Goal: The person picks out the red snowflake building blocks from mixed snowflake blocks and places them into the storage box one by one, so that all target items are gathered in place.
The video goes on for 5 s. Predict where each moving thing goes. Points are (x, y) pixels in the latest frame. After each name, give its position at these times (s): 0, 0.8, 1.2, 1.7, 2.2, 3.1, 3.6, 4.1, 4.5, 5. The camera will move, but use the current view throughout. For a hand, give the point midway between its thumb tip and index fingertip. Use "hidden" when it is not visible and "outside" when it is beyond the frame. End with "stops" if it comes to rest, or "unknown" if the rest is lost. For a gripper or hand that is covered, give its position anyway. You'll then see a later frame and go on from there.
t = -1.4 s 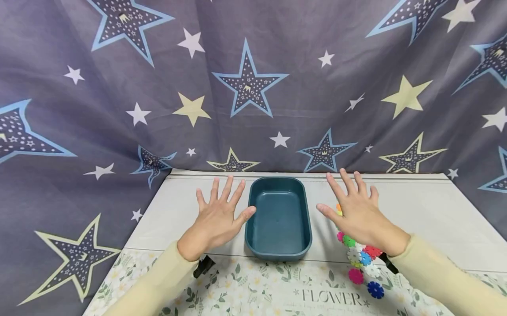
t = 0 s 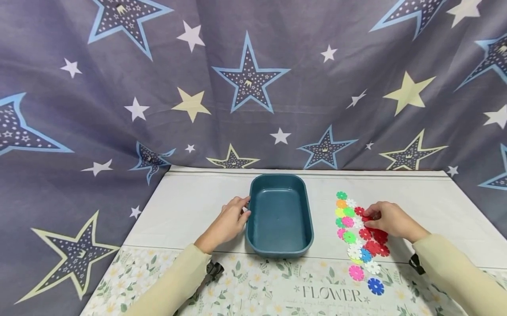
red snowflake block: (368, 219) (328, 199) (285, 199) (273, 209) (268, 204) (268, 198) stops
right hand: (357, 221) (319, 200) (279, 200) (266, 211) (265, 207) (270, 195) (319, 201) (361, 228) (363, 229) (359, 224)

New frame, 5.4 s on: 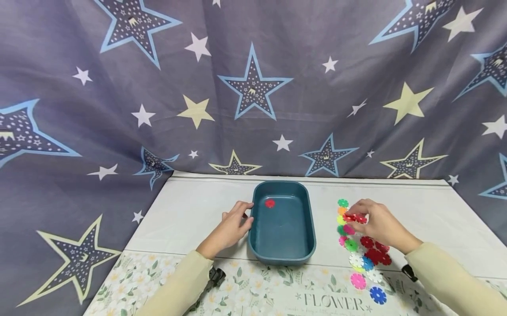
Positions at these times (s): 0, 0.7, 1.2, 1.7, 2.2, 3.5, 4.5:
red snowflake block: (350, 217) (284, 222) (275, 224) (272, 221) (269, 213) stops
right hand: (340, 221) (277, 223) (268, 227) (267, 222) (268, 218) (326, 197) (352, 219)

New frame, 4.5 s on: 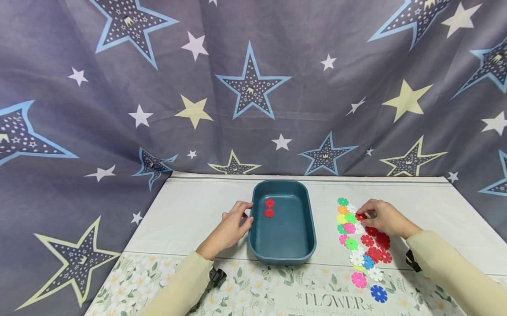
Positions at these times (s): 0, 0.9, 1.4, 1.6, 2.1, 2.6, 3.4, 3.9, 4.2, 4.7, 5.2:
red snowflake block: (360, 216) (361, 216) (359, 211) (345, 207) (296, 211) (275, 226) (270, 223) stops
right hand: (352, 218) (351, 218) (348, 212) (336, 209) (290, 213) (268, 227) (263, 223) (288, 216) (309, 213) (350, 225) (362, 236)

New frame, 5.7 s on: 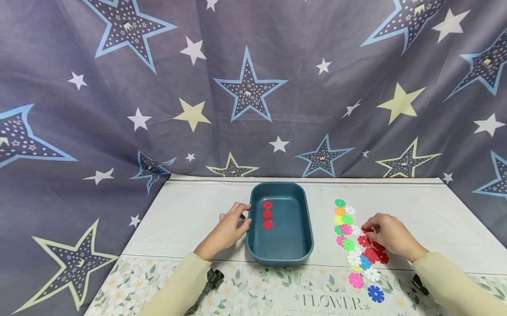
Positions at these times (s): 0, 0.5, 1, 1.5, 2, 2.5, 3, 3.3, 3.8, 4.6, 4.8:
red snowflake block: (368, 230) (354, 221) (306, 227) (275, 244) (273, 245) (267, 235) stops
right hand: (358, 232) (344, 223) (299, 229) (269, 244) (268, 246) (267, 239) (276, 220) (315, 215) (367, 236) (372, 240) (370, 241)

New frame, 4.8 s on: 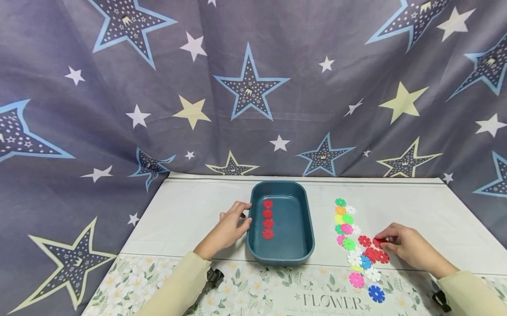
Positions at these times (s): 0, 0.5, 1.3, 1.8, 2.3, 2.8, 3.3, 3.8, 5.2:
red snowflake block: (379, 241) (377, 239) (336, 222) (279, 247) (270, 250) (267, 245) stops
red snowflake block: (379, 243) (379, 243) (379, 243) (379, 243) (379, 243) (379, 243) (379, 243) (379, 243) (363, 219)
right hand: (371, 242) (367, 243) (327, 225) (273, 247) (264, 249) (265, 240) (333, 225) (371, 236) (353, 222)

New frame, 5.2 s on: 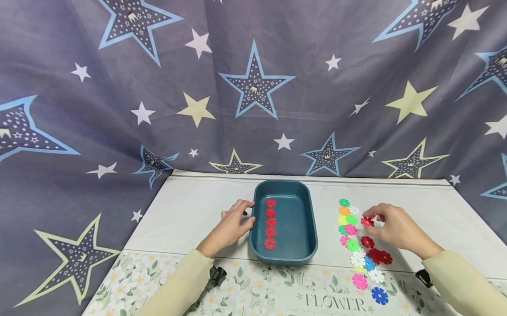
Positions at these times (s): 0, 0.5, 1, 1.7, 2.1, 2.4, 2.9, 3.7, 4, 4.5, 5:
red snowflake block: (368, 220) (306, 210) (283, 208) (283, 208) (284, 205) stops
red snowflake block: (367, 242) (367, 242) (367, 242) (367, 242) (367, 242) (367, 242) (367, 242) (367, 242) (367, 241) (351, 227) (302, 221)
right hand: (357, 223) (299, 212) (276, 210) (279, 211) (279, 209) (281, 202) (334, 213) (357, 245) (357, 244) (341, 227) (295, 222)

